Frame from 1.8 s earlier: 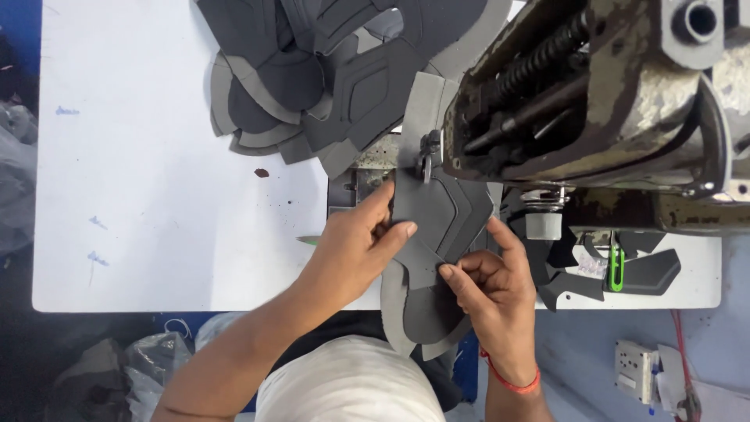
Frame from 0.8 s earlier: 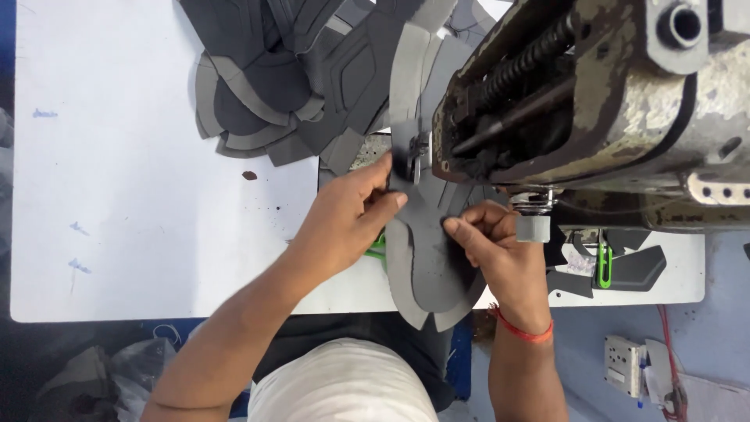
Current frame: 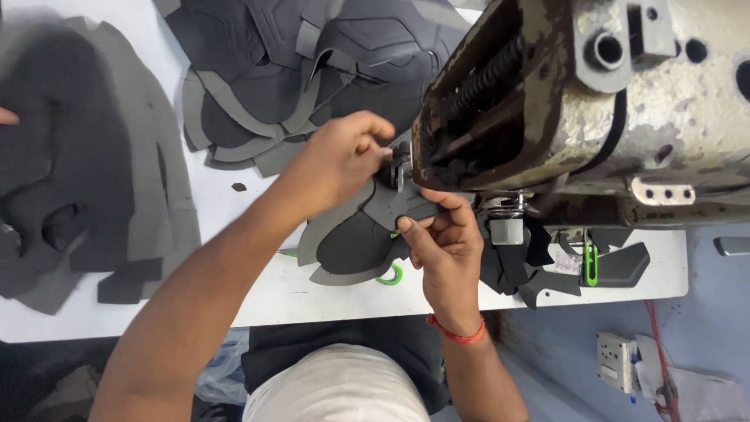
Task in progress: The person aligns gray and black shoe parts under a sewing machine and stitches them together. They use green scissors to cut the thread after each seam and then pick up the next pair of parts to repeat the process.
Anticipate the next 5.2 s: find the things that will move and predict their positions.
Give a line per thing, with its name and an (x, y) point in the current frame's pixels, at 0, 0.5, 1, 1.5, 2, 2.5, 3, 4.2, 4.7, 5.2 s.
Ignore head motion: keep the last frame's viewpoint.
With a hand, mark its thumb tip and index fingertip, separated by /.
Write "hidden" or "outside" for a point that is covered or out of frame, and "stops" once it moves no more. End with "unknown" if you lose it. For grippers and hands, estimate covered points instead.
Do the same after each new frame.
gray and black shoe upper with side patches: (381, 209) (367, 200) (366, 196) (366, 201) (368, 192) (375, 161) (368, 157) (354, 144) (331, 174) (324, 163)
left hand: (385, 157)/(392, 143) (383, 221)/(378, 178) (379, 219)/(372, 176) (380, 191)/(381, 154) (383, 175)/(382, 139) (374, 192)/(373, 144) (375, 199)/(379, 166) (372, 193)/(377, 176) (376, 220)/(378, 206) (376, 193)/(380, 193)
right hand: (405, 223)/(422, 195) (433, 209)/(432, 189) (429, 211)/(432, 194) (426, 191)/(422, 188) (407, 251)/(351, 269) (460, 229)/(468, 211) (433, 240)/(451, 212) (444, 224)/(458, 200) (471, 199)/(478, 186) (482, 184)/(495, 164)

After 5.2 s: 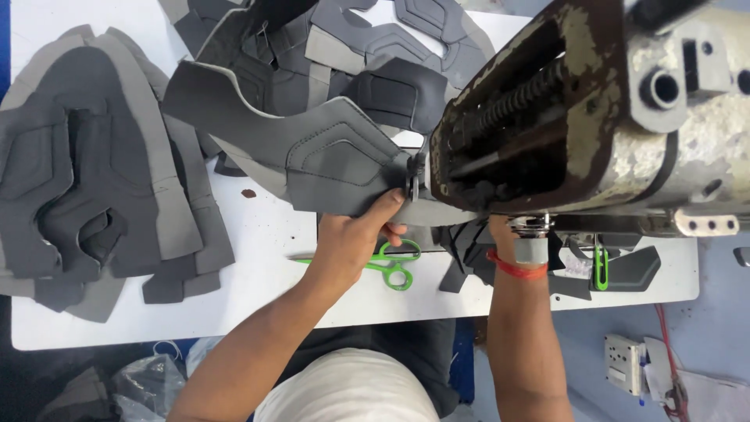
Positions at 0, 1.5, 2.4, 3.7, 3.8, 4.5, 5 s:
gray and black shoe upper with side patches: (346, 164) (335, 162) (335, 162) (335, 162) (335, 162) (384, 118) hidden
gray and black stitched shoe upper: (264, 47) (84, 194) (182, 312) (106, 331) outside hidden hidden
green scissors: (377, 263) (361, 325) (269, 329) (349, 281) (365, 275) (385, 258) (388, 251)
left hand: (397, 195)/(400, 195) (130, 236)/(78, 198) (220, 333)/(209, 293) (172, 320)/(153, 273) (109, 305)/(72, 287) (314, 129)/(324, 120) (319, 56)/(294, 20)
right hand: (499, 186)/(512, 166) (373, 368)/(389, 347) (256, 402)/(302, 296) (332, 323)/(365, 299) (351, 314)/(384, 294) (415, 285)/(417, 262) (417, 279)/(420, 254)

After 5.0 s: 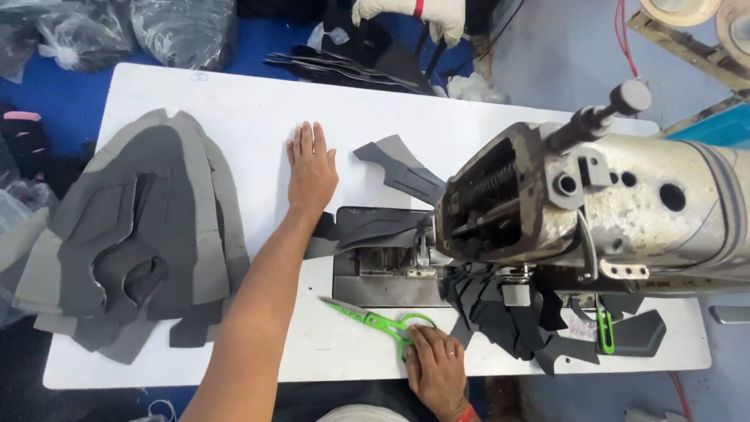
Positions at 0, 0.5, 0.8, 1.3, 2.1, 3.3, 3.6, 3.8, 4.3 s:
stack of gray and black shoe uppers: (138, 232) (138, 232) (138, 232) (138, 232) (138, 232) (149, 227) (149, 229) (143, 231) (158, 238)
small black shoe patch: hidden hidden hidden hidden (363, 353) (394, 352) (381, 350) (382, 348) (355, 348)
left hand: (333, 150)/(315, 124) (286, 171)/(259, 152) (275, 182)/(254, 162) (292, 245)/(287, 227) (369, 350)/(367, 338) (99, 188)/(60, 169) (93, 195)/(52, 183) (91, 204)/(47, 196) (120, 233)/(68, 236)
right hand: (410, 349)/(413, 324) (416, 347)/(417, 322) (427, 351)/(430, 333) (517, 320)/(548, 304) (378, 392)/(381, 386) (410, 396)/(407, 382) (398, 392)/(394, 379) (397, 389)/(393, 376) (371, 387)/(366, 375)

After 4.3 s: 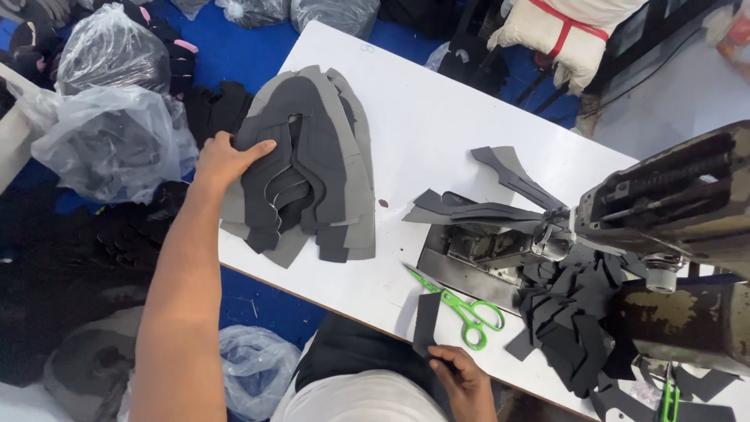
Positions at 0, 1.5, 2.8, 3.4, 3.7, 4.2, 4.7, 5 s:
stack of gray and black shoe uppers: (299, 164) (321, 206) (308, 150) (308, 150) (304, 140) (312, 135) (325, 146) (325, 146)
small black shoe patch: (427, 324) (416, 319) (444, 298) (444, 295) stops
left hand: (273, 148)/(226, 139) (347, 281)/(359, 226) (452, 210)/(474, 239) (316, 149)/(291, 124) (297, 145)/(255, 118) (292, 138)/(229, 116) (289, 126)/(240, 93) (291, 111)/(276, 100)
right hand: (434, 365)/(431, 352) (426, 359)/(422, 349) (451, 324)/(451, 319) stops

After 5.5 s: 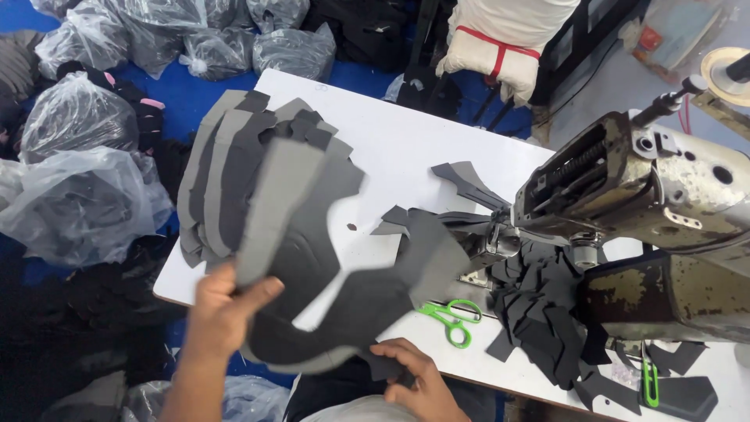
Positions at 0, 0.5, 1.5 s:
small black shoe patch: (384, 366) (398, 352) (427, 322)
gray and black U-shaped shoe upper: (340, 281) (466, 330) (452, 311)
left hand: (279, 285)/(279, 256) (410, 332)/(412, 299) (405, 322)/(417, 315)
right hand: (386, 389)/(385, 357) (483, 383)/(482, 376) (425, 361)/(428, 340)

